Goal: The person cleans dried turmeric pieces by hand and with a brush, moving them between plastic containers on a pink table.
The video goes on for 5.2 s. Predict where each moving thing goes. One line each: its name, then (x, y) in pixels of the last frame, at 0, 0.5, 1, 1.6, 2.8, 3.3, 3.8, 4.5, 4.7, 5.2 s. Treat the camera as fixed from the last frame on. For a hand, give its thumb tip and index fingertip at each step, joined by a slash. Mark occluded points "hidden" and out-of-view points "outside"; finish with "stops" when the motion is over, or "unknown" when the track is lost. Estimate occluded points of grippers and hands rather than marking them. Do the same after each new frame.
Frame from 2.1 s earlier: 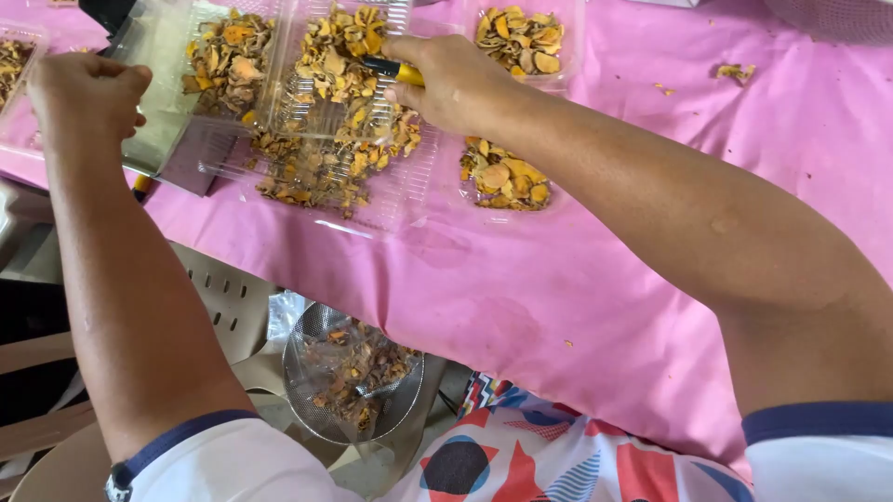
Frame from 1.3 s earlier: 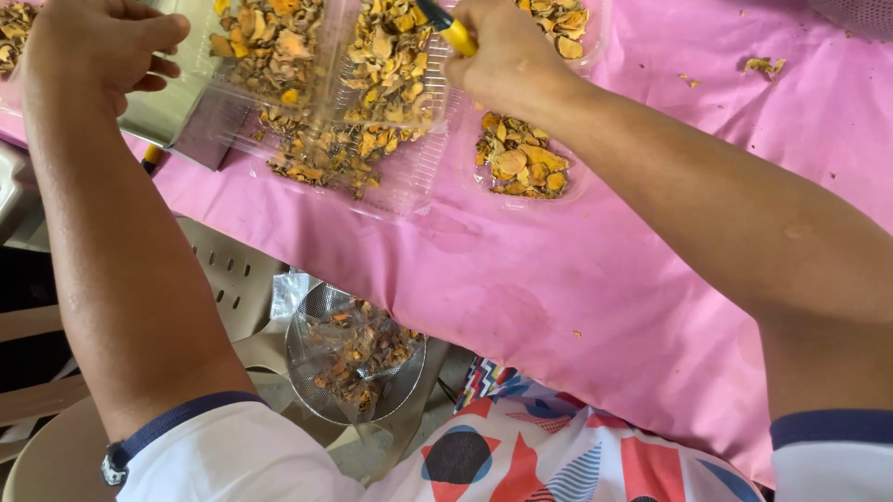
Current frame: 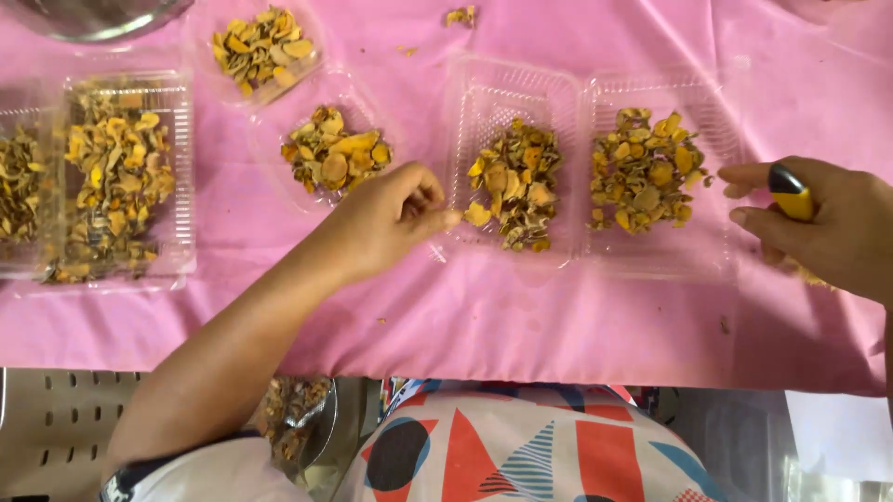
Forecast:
yellow-handled paintbrush: (791, 195) (706, 204) (715, 191) (657, 87) (689, 110) (636, 133) (690, 182) (749, 167) (776, 139) (680, 116)
large clear clamshell container of turmeric: (582, 170) (552, 171) (534, 180) stops
small clear clamshell container of turmeric: (296, 95) (282, 96) (269, 93) stops
left hand: (457, 217)/(436, 213) (351, 209)/(371, 170) (368, 264)/(421, 227) (571, 298)/(590, 291) (573, 289)/(581, 287) (571, 291)/(582, 287) (572, 290)/(581, 288) (592, 241)/(612, 232) (607, 221)/(609, 225) (538, 214)/(558, 223)
right hand: (742, 211)/(729, 177) (692, 223)/(681, 187) (690, 204)/(668, 166) (630, 130)/(619, 80) (657, 134)/(653, 104) (621, 168)/(597, 139) (654, 212)/(636, 190) (804, 165)/(771, 139) (844, 131)/(839, 138) (633, 126)/(639, 119)

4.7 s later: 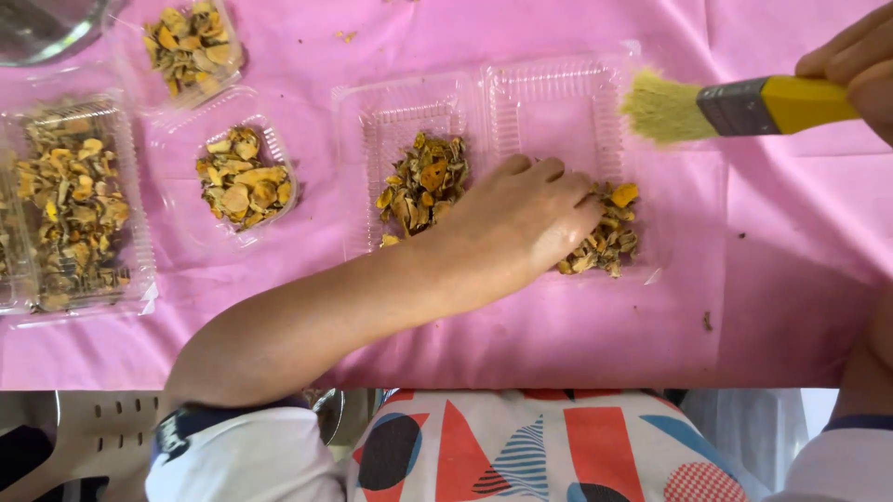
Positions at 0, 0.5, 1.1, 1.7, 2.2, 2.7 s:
yellow-handled paintbrush: (774, 106) (628, 111) (627, 184) (663, 194) (729, 103) (767, 64)
small orange turmeric slice: hidden hidden hidden (529, 146) (518, 118) hidden
left hand: (570, 221)/(573, 224) (488, 223)/(508, 233) (480, 208)/(521, 214) (517, 143)/(533, 108) (511, 118)/(516, 85) (570, 86)/(563, 129)
right hand: (856, 94)/(851, 101) (576, 125)/(583, 115) (586, 200)/(585, 194) (631, 184)/(619, 165) (763, 66)/(727, 74) (816, 43)/(789, 29)

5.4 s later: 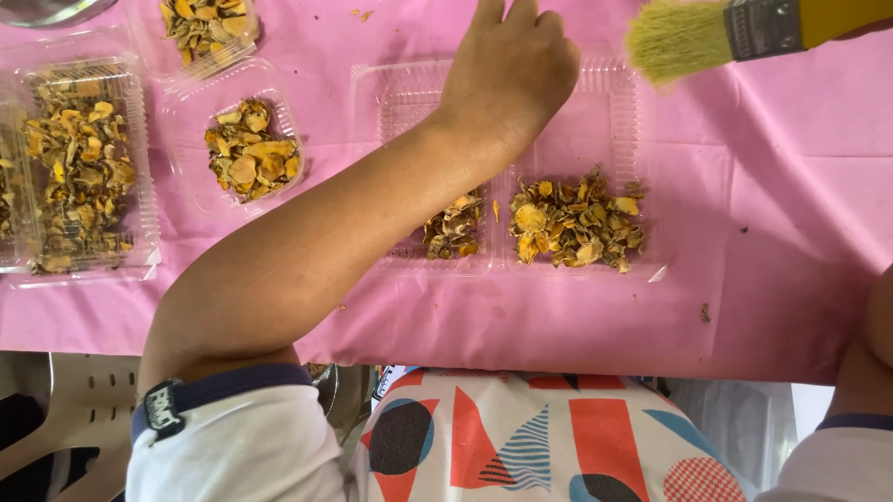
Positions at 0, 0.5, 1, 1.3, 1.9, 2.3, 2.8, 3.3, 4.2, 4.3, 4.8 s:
yellow-handled paintbrush: hidden hidden (755, 80) (728, 126) (737, 55) (800, 36) (780, 74) (771, 74) (721, 79) (735, 46) (812, 21)
round yellow turmeric slice: hidden hidden (548, 137) (534, 100) (545, 84) stops
thin pale turmeric piece: hidden hidden hidden hidden hidden hidden hidden hidden (516, 98) (527, 92) (551, 72)
left hand: (505, 70)/(531, 87) (477, 221)/(496, 235) (525, 131)/(553, 106) (516, 95)/(523, 38) (525, 72)/(542, 6) (541, 53)/(515, 80) (478, 246)/(484, 250) (492, 269)/(522, 281) (515, 94)/(524, 42) (518, 98)/(530, 60) (522, 69)/(528, 73)

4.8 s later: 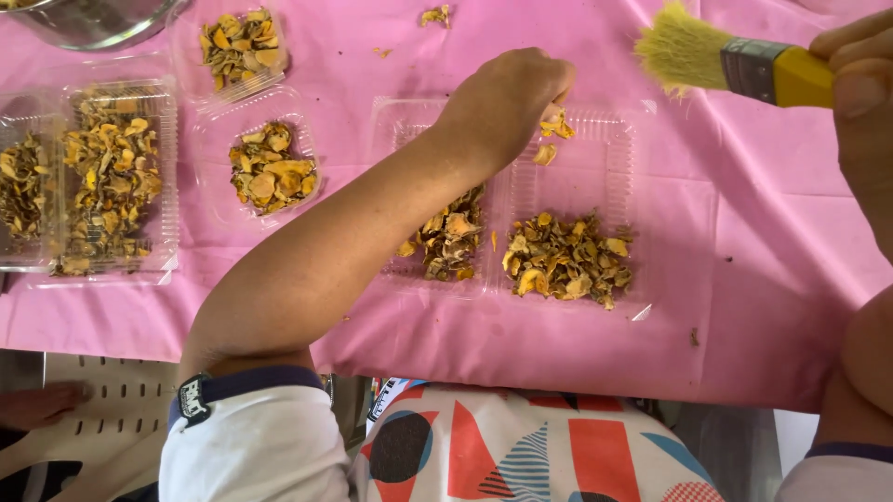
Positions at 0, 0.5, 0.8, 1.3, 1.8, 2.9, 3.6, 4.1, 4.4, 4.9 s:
yellow-handled paintbrush: (784, 75) (754, 99) (740, 96) (756, 110) (706, 217) (677, 199) (723, 166) (746, 149) (757, 141) (766, 141)
thin pale turmeric piece: (553, 110) (543, 140) (543, 140) (543, 140) hidden hidden hidden hidden hidden hidden
curled brownish turmeric piece: hidden hidden hidden hidden (562, 170) (561, 122) (546, 121) (540, 136) (536, 144) (536, 144)
left hand: (527, 107)/(532, 110) (547, 267)/(550, 283) (526, 285)/(548, 297) (524, 221)/(576, 217) (559, 159)/(568, 124) (548, 128)/(547, 91) (530, 126)/(554, 118) (559, 180)/(549, 217) (559, 250)/(568, 261) (546, 254)/(555, 260)
right hand: (864, 61)/(839, 86) (811, 96)/(794, 81) (800, 89)/(777, 83) (832, 107)/(806, 120) (731, 182)/(710, 182) (701, 172)/(683, 171) unknown

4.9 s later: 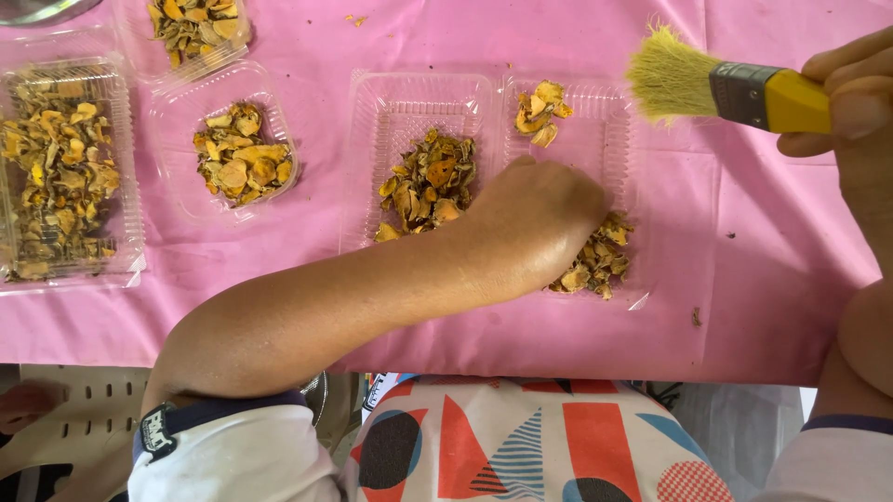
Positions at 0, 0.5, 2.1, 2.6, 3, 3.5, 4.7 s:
yellow-handled paintbrush: (774, 100) (726, 181) hidden (739, 111) (736, 116) (740, 112) (707, 189)
left hand: (543, 229)/(553, 235) (577, 190)/(582, 213) (556, 208)/(564, 220) (578, 264)/(590, 269) (556, 264)/(567, 275) (551, 249)/(567, 235) (542, 136)/(545, 134)
right hand: (806, 88)/(821, 159) (735, 156)/(720, 166) unknown

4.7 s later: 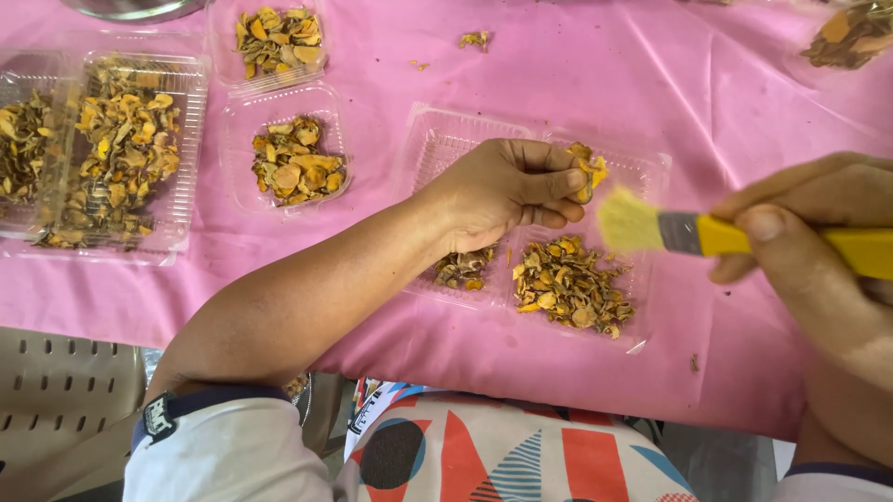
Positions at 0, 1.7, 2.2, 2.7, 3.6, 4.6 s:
yellow-handled paintbrush: (726, 237) hidden hidden (731, 227) (744, 192) (764, 208)
left hand: (579, 181)/(581, 181) (543, 222)/(559, 228) (564, 302)/(576, 319) (600, 270)/(576, 266) (581, 209)/(586, 204) (576, 156)/(570, 160)

